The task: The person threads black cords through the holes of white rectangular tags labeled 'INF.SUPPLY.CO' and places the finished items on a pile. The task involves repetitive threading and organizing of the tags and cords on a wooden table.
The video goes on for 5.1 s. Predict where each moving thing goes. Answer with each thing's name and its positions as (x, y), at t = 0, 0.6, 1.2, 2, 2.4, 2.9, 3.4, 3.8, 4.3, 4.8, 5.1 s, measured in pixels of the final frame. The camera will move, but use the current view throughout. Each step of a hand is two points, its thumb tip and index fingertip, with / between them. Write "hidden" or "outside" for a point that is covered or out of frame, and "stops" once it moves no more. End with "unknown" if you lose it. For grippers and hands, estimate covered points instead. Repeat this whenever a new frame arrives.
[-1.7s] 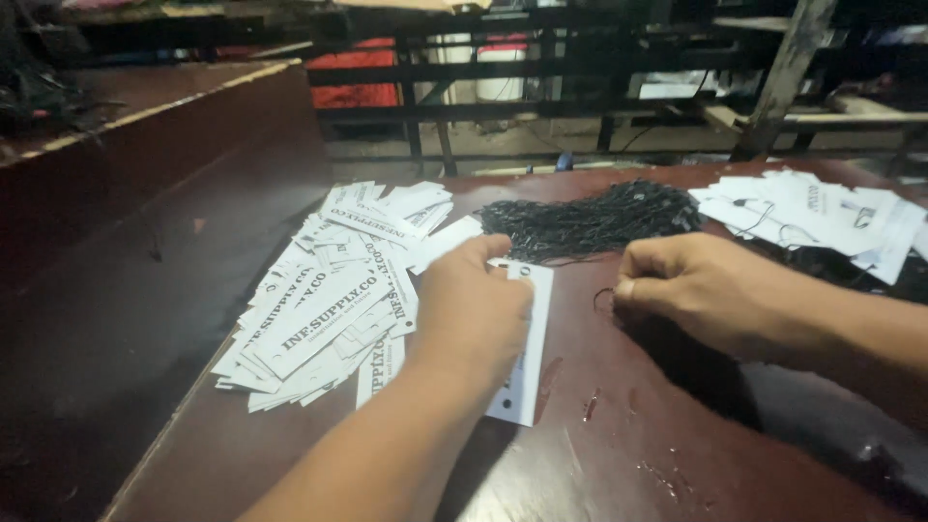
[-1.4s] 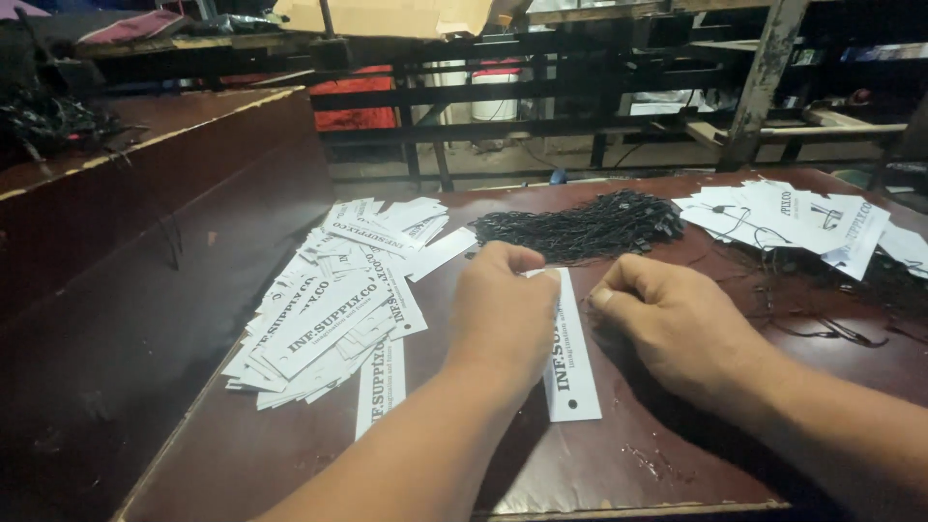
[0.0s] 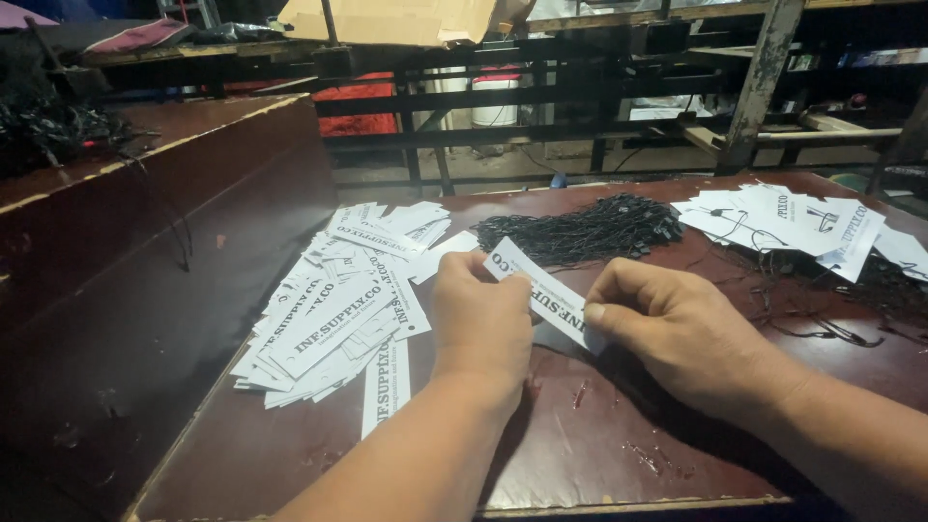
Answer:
white INF.SUPPLY.CO tag: (548, 296) (619, 332) (580, 273) (571, 336) (555, 322) (572, 350) (577, 360) (578, 356) (578, 358) (580, 353) (598, 362)
thin black cord: hidden (615, 291) (614, 306) (596, 314) (600, 318) (600, 317) (603, 320) hidden hidden hidden hidden
left hand: (515, 286)/(502, 264) (563, 311)/(572, 292) (550, 297)/(559, 271) (579, 285)/(602, 274) (552, 273)/(571, 257) (589, 288)/(600, 299) (599, 294)/(612, 308) (594, 292)/(611, 302) (598, 294)/(611, 304) (589, 287)/(600, 316) (586, 312)/(597, 319)
right hand: (591, 311)/(598, 335) (628, 274)/(635, 291) (639, 257)/(636, 275) (596, 298)/(598, 313) (603, 291)/(609, 307) (602, 294)/(604, 312) (607, 293)/(610, 314) (598, 307)/(603, 320) (598, 312)/(598, 309) (595, 298)/(604, 311) (597, 308)/(602, 325)

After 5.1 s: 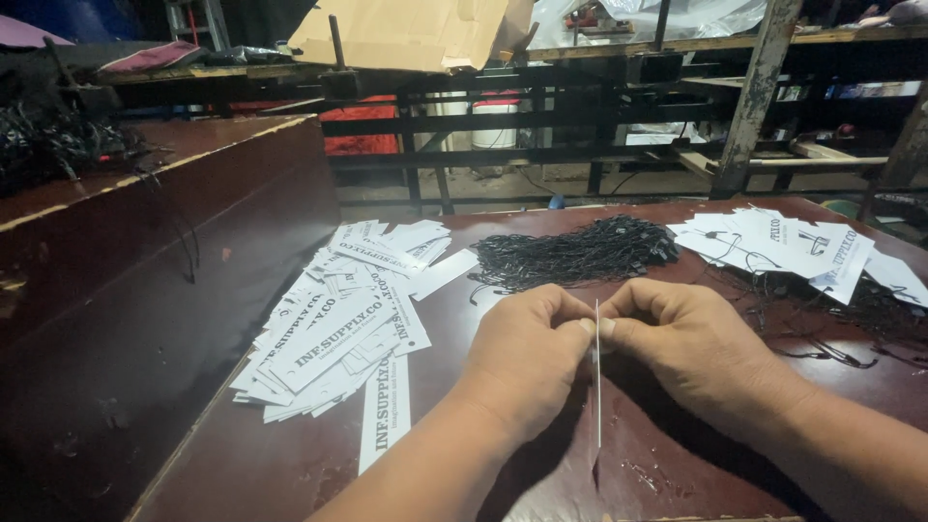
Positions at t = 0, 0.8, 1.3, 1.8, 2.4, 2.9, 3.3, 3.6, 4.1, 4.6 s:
white INF.SUPPLY.CO tag: (597, 380) (645, 371) (662, 358) (642, 323) (637, 351) (601, 412) (594, 397) (585, 388) (606, 398) (613, 395)
left hand: (586, 330)/(597, 337) (581, 316)/(581, 335) (585, 309)/(581, 336) (563, 309)/(569, 329) (580, 289)/(573, 334) (605, 316)/(594, 331) (602, 306)/(591, 338) (583, 319)/(584, 336) (578, 311)/(575, 332) (564, 305)/(567, 324)
right hand: (596, 327)/(601, 343) (594, 325)/(593, 342) (602, 346)/(602, 348) (586, 351)/(610, 353) (598, 352)/(598, 348) (602, 327)/(614, 352) (605, 325)/(609, 350) (594, 322)/(607, 352) (604, 334)/(602, 354) (603, 333)/(611, 360)

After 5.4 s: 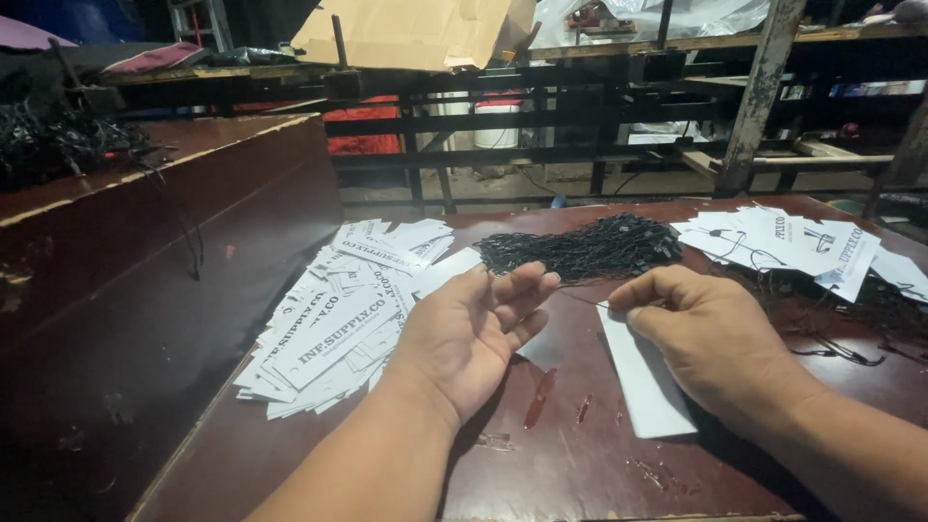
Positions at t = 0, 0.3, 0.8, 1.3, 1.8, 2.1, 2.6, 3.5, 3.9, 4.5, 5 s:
white INF.SUPPLY.CO tag: (644, 374) (629, 348) (644, 323) (639, 302) (741, 226) (736, 225) (815, 181) (798, 242) (781, 255) (861, 256) (861, 256)
thin black cord: (580, 299) (574, 286) (588, 283) (584, 283) (586, 296) (588, 314) (682, 323) (712, 319) (713, 325) (671, 326) (711, 309)
left hand: (485, 272)/(508, 271) (499, 267)/(489, 283) (558, 301)/(554, 332) (534, 292)/(538, 321) (536, 296)/(540, 324) stops
right hand: (634, 320)/(609, 313) (631, 328)/(610, 289) (642, 310)/(627, 288) (659, 314)/(636, 261) (695, 241)/(676, 271) (690, 242)/(655, 283) (780, 238)/(783, 235) (815, 245)/(815, 237) (811, 251)/(812, 241) (691, 311)/(672, 295) (748, 274)/(738, 274)

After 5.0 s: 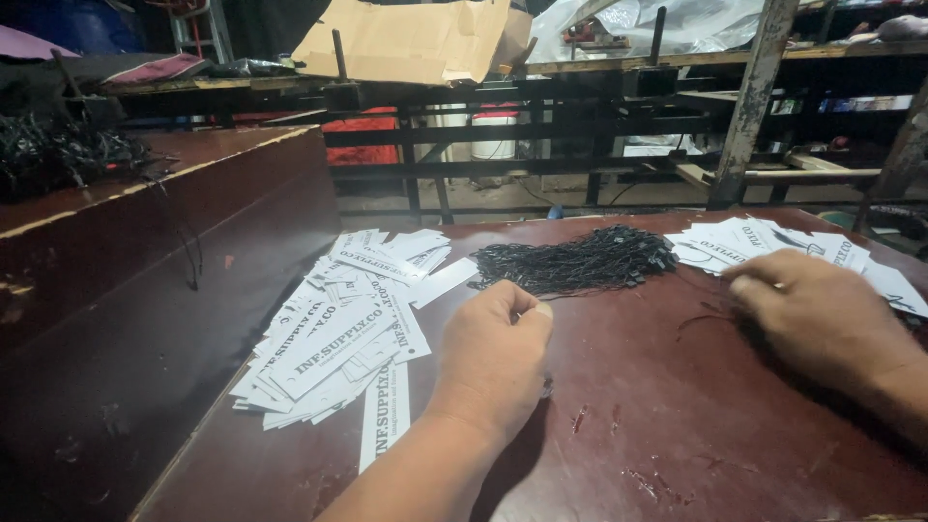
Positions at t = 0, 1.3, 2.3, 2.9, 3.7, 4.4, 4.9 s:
right hand: (741, 284)/(730, 283) (724, 358)/(703, 316) (717, 320)/(723, 296) (701, 299)/(702, 301) (738, 289)/(770, 311) (705, 300)/(710, 301) (640, 305)/(638, 279)

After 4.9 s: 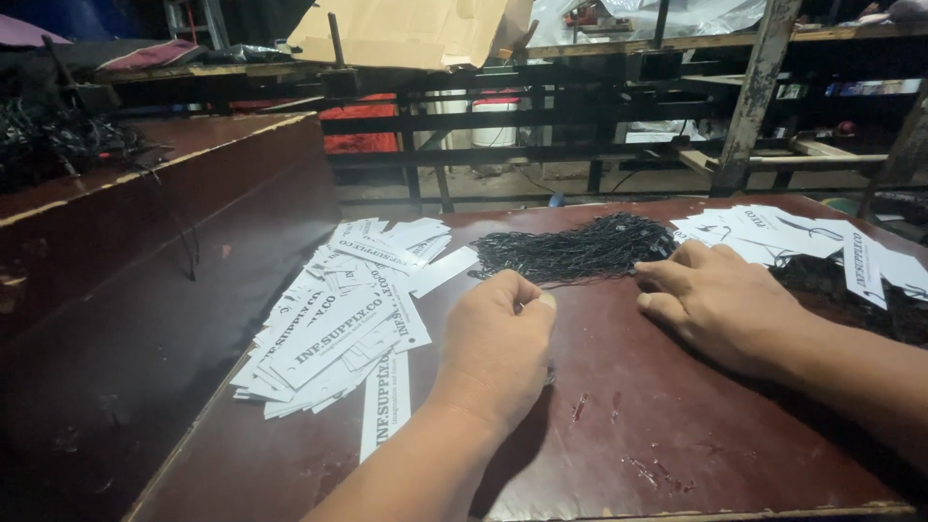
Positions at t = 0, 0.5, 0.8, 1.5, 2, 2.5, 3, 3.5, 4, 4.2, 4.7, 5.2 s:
thin black cord: hidden (608, 279) (606, 285) (613, 290) (613, 292) (604, 289) (608, 293) (604, 295) (611, 300) (612, 299) (642, 313) (649, 293)
left hand: (540, 301)/(546, 325) (540, 300)/(544, 326) (540, 300)/(545, 326) (544, 302)/(552, 324) (543, 304)/(552, 326) (548, 305)/(551, 324) (558, 314)/(562, 326) (565, 309)/(541, 304) (582, 322)/(543, 318) (584, 325)/(545, 318) (660, 349)/(639, 327) (630, 335)/(603, 326)
right hand: (641, 294)/(638, 268) (641, 292)/(644, 281) (647, 296)/(661, 298) (657, 293)/(689, 306) (655, 295)/(675, 303) (653, 297)/(677, 305) (654, 297)/(680, 308) (650, 305)/(668, 309) (657, 310)/(667, 316) (654, 306)/(669, 315) (648, 322)/(656, 315) (693, 302)/(682, 296)

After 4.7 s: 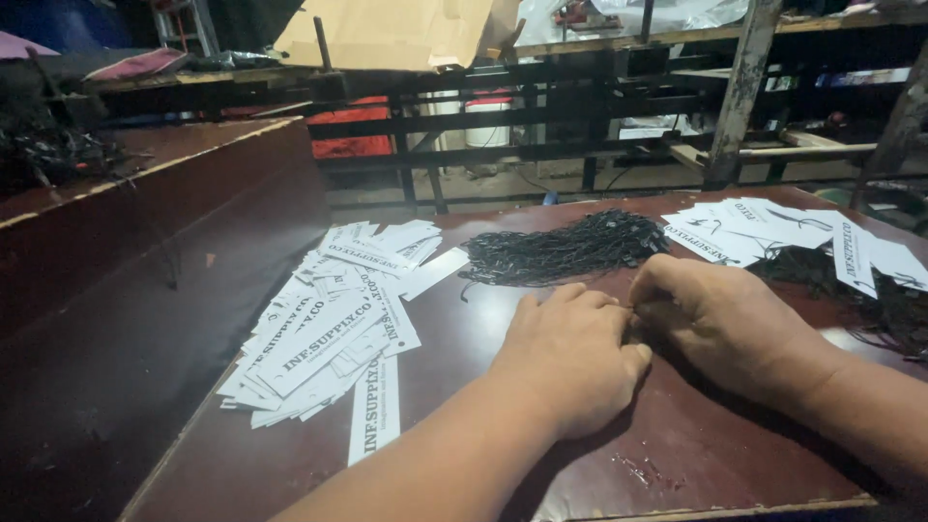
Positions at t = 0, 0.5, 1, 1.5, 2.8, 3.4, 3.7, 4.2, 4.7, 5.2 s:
thin black cord: (629, 307) (636, 287) (635, 306) (622, 291) (607, 278) (611, 277) (601, 300) (586, 307) (600, 308) (606, 327)
left hand: (648, 343)/(627, 322) (618, 331)/(592, 322) (627, 335)/(634, 345) (562, 333)/(592, 300) (545, 272)/(549, 298) (542, 288)/(551, 298) (568, 303)/(570, 306) (578, 315)/(586, 287) (598, 314)/(598, 297) (595, 304)/(589, 300)
right hand: (636, 316)/(644, 309) (681, 294)/(670, 289) (627, 315)/(626, 310) (646, 302)/(658, 311) (657, 288)/(663, 305) (672, 278)/(676, 292) (635, 309)/(635, 280) (611, 321)/(600, 309) (612, 331)/(634, 333) (615, 328)/(637, 334)

